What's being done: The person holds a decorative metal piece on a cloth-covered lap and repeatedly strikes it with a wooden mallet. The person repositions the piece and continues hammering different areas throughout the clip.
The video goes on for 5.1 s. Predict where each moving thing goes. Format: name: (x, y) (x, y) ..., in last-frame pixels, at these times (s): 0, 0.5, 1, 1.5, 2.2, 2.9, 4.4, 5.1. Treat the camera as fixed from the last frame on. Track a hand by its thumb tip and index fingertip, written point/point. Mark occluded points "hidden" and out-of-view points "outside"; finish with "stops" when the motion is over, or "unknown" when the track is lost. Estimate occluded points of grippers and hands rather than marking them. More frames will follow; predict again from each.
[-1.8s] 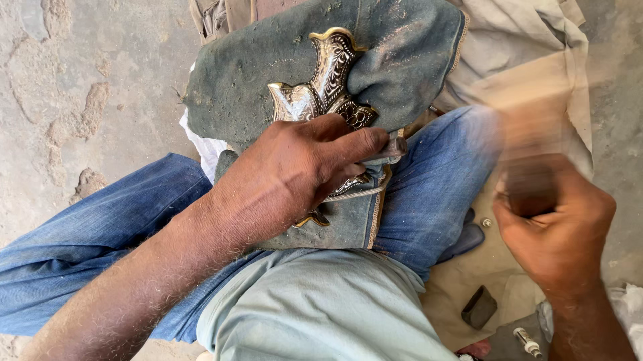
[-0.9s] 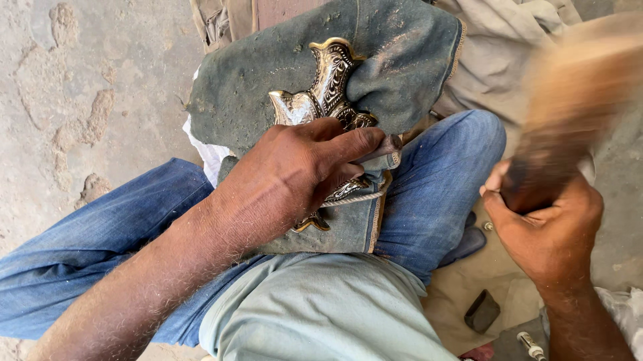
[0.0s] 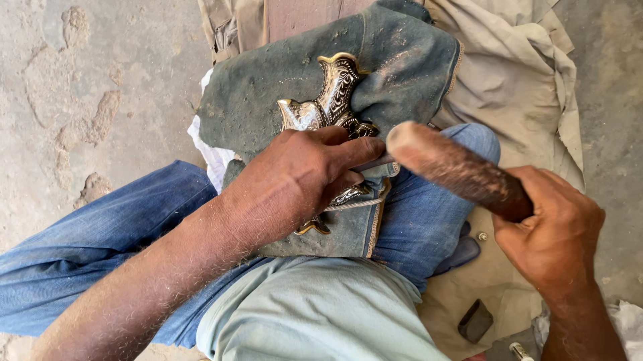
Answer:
wooden stick mallet: (460, 170) (455, 165) (479, 153) (589, 173) (569, 195) (438, 117) (417, 141) (433, 123)
small metal chisel: (372, 163) (375, 162) (374, 162) (364, 162) (360, 145) (364, 150) (360, 160) (366, 158)
left hand: (354, 183)/(383, 145) (357, 182)/(384, 148) (354, 185)/(373, 152) (357, 185)/(373, 133) (351, 173)/(361, 128) (347, 178)/(366, 133) (349, 182)/(368, 140) (349, 180)/(366, 141)
right hand: (491, 198)/(494, 173) (492, 210)/(492, 172) (495, 203)/(515, 175) (493, 204)/(506, 199) (467, 234)/(502, 195) (449, 194)/(481, 166) (451, 210)/(473, 190) (449, 204)/(466, 178)

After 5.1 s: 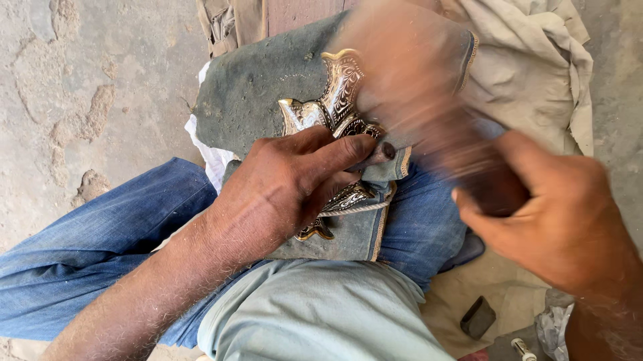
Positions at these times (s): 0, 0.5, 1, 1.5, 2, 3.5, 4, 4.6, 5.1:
wooden stick mallet: (442, 120) (582, 124) (540, 157) (506, 154) (554, 158) (575, 213) (582, 217) (531, 195) (565, 212)
small metal chisel: (373, 157) (368, 151) (376, 148) (393, 152) (391, 156) (393, 167) (392, 163) (398, 171) (398, 171)
left hand: (354, 181)/(374, 140) (353, 180)/(367, 138) (368, 174)/(389, 127) (368, 177)/(398, 138) (371, 178)/(400, 139) (374, 186)/(410, 155) (366, 184)/(402, 149) (376, 185)/(417, 156) (387, 185)/(425, 156)
right hand: (456, 205)/(475, 178) (454, 164)/(489, 158) (467, 218)/(492, 192) (513, 212)/(536, 188) (486, 202)/(515, 179) (482, 216)/(507, 205) (493, 213)/(513, 207) (464, 250)/(485, 235) (471, 246)/(486, 260)

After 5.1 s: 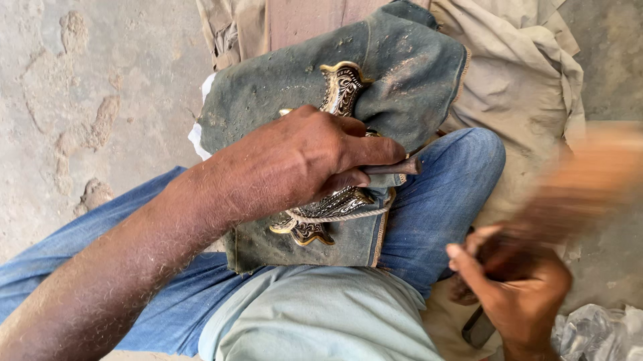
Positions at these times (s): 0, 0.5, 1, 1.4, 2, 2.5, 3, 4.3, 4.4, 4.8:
wooden stick mallet: (553, 209) (551, 219) (462, 216) (542, 190) (568, 158) (474, 194) (583, 204) (533, 176) (600, 197) (584, 204)
small metal chisel: (388, 168) (390, 174) (386, 180) (355, 157) (368, 171) (379, 178) (378, 185) (372, 169) (372, 170) (377, 176)
left hand: (377, 182)/(413, 154) (377, 185)/(411, 161) (368, 188)/(404, 164) (354, 183)/(359, 151) (353, 193)/(373, 157) (361, 199)/(380, 166) (367, 201)/(393, 168) (353, 190)/(374, 155) (357, 188)/(378, 157) (361, 192)/(381, 160)
right hand: (464, 244)/(479, 258) (455, 244)/(469, 244) (448, 250)/(475, 241) (473, 253)/(507, 226) (486, 213)/(505, 193) (500, 233)/(513, 205) (489, 225)/(504, 217) (509, 221)/(528, 212) (505, 222)/(520, 210) (485, 221)/(499, 210)

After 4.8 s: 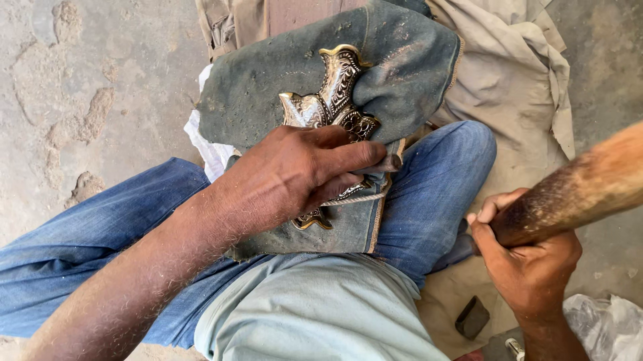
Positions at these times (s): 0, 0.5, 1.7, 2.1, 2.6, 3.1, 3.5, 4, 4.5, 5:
wooden stick mallet: (575, 196) (580, 215) (548, 202) (579, 180) (544, 169) (499, 187) (536, 203) (456, 194) (525, 204) (552, 216)
small metal chisel: (377, 166) (368, 173) (390, 140) (389, 149) (390, 157) (397, 165) (397, 168) (397, 170) (393, 172) (398, 157)
left hand: (361, 183)/(381, 151) (356, 186)/(378, 162) (380, 167)/(404, 127) (376, 167)/(406, 134) (373, 173)/(406, 140) (381, 185)/(419, 155) (383, 178)/(410, 157) (383, 179)/(414, 159) (378, 186)/(416, 166) (385, 174)/(416, 148)
right hand: (480, 214)/(493, 203) (490, 213)/(509, 204) (443, 243)/(465, 221) (476, 208)/(494, 199) (466, 210)/(482, 199) (454, 218)/(470, 213) (449, 222)/(464, 220) (447, 225)/(460, 212) (452, 224)/(467, 218) (448, 226)/(467, 221)

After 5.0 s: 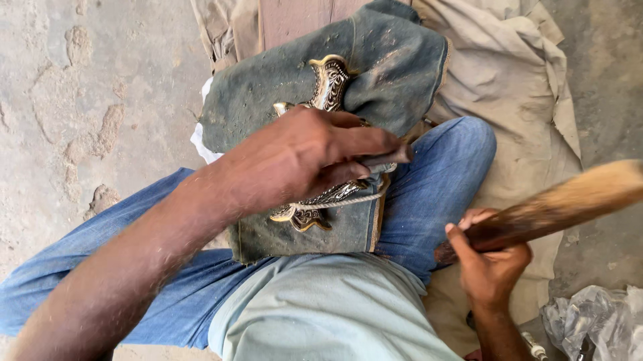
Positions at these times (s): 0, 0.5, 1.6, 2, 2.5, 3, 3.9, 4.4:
wooden stick mallet: (551, 211) (461, 161) (475, 167) (545, 148) (447, 181) (455, 182) (447, 206) (497, 216)
small metal chisel: (385, 158) (354, 151) (365, 156) (370, 159) (373, 164) (375, 170) (383, 172) (383, 174)
left hand: (373, 175)/(401, 150) (348, 173)/(357, 132) (353, 177)/(371, 141) (356, 181)/(376, 143) (359, 181)/(381, 149) (369, 183)/(393, 146) (366, 186)/(402, 158) (364, 189)/(405, 164)
right hand: (449, 226)/(466, 219) (488, 196)/(510, 179) (469, 199)/(487, 180) (462, 195)/(478, 185) (461, 209)/(474, 197) (460, 220)/(473, 209) (436, 244)/(453, 234) (433, 248)/(451, 245)

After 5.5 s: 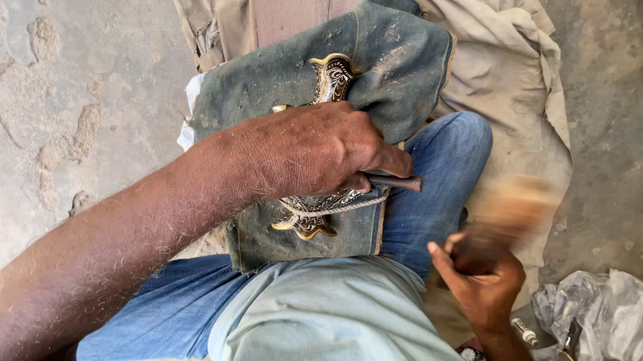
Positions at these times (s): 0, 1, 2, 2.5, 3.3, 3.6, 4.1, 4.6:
wooden stick mallet: (499, 226) (546, 196) (534, 195) (531, 244) (467, 162) (453, 143) (560, 141) (583, 180)
small metal chisel: (393, 182) (398, 158) (397, 170) (394, 174) (380, 148) (374, 141) (370, 124) (378, 141)
left hand: (374, 198)/(427, 179) (388, 170)/(419, 143) (376, 188)/(418, 164) (373, 186)/(415, 170) (361, 168)/(393, 134) (360, 166)/(380, 133) (364, 153)/(364, 122) (365, 162)/(382, 132)
right hand: (433, 248)/(451, 240) (463, 228)/(491, 205) (438, 223)/(456, 218) (439, 226)/(454, 227) (468, 196)/(482, 180) (464, 195)/(478, 168) (472, 199)/(494, 184) (491, 178)/(508, 164)

